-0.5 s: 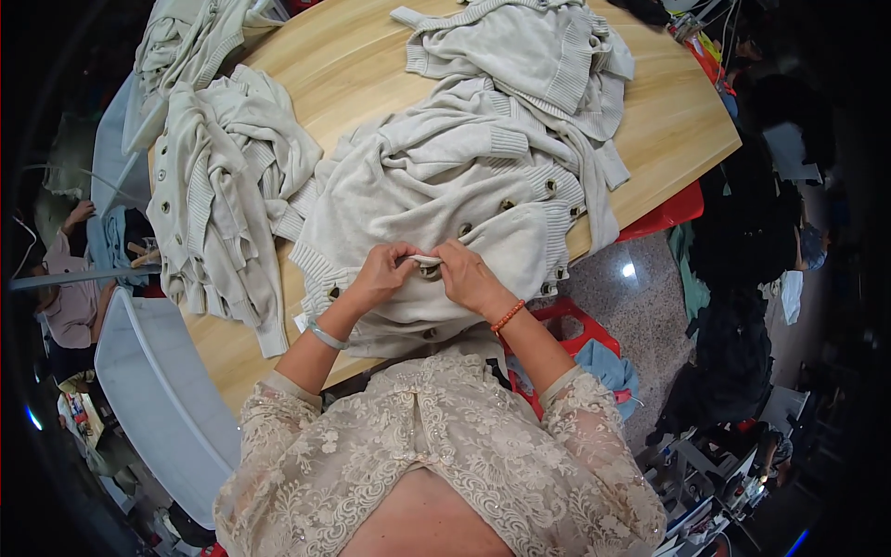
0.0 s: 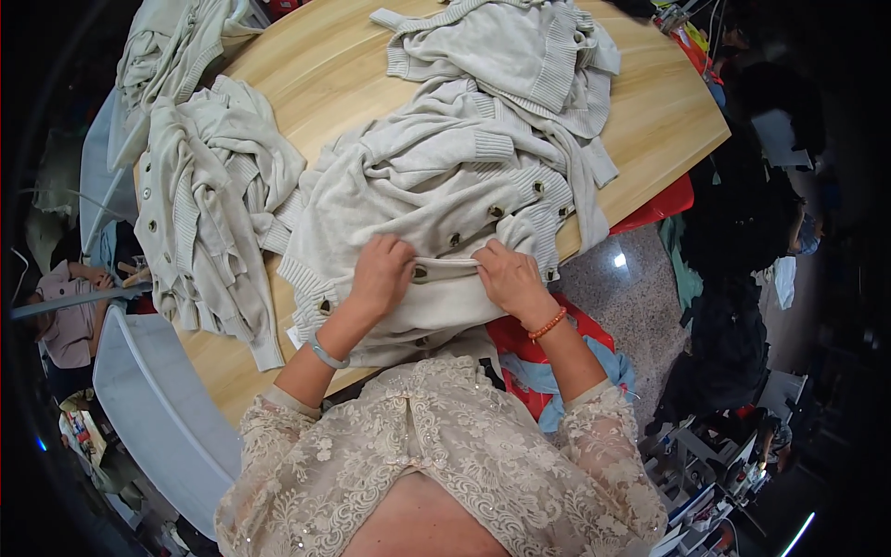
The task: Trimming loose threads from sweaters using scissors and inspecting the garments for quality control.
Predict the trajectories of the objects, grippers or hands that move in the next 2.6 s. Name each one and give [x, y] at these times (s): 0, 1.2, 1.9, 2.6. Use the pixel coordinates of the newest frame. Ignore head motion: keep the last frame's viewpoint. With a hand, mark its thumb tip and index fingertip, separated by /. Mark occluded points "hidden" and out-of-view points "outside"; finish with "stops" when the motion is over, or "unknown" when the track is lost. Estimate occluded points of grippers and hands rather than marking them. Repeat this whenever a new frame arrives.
left hand: [413, 263]/[411, 253] [445, 245]/[443, 252] [438, 263]/[445, 257] [472, 250]/[476, 237]
right hand: [478, 268]/[479, 262] [458, 273]/[455, 243] [471, 265]/[458, 251] [512, 262]/[514, 255]

